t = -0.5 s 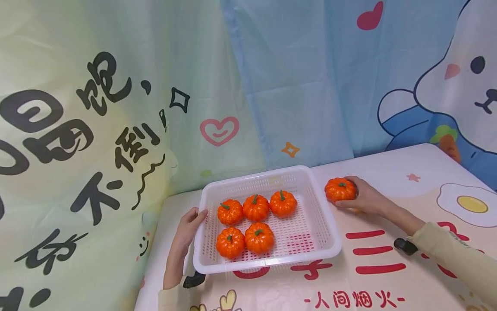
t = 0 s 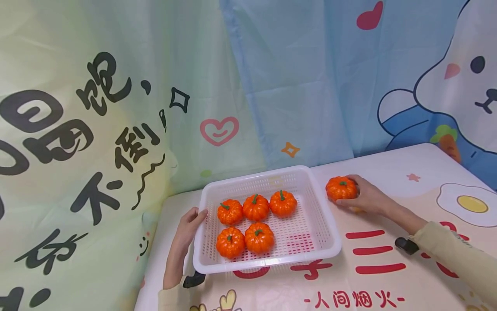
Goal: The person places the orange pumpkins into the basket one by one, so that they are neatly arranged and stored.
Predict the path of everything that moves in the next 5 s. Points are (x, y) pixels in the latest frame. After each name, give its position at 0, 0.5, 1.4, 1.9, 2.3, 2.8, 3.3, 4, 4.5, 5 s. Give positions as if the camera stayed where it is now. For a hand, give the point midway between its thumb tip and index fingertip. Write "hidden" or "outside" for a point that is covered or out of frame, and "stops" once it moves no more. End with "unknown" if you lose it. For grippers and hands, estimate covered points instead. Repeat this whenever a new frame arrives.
small orange pumpkin: (341, 189) (341, 184) (338, 174) (330, 176) (321, 177) (306, 187) (292, 202) (287, 226) (286, 230) (288, 234)
right hand: (343, 189) (344, 183) (342, 174) (333, 175) (324, 178) (311, 188) (297, 203) (290, 227) (290, 227) (296, 229)

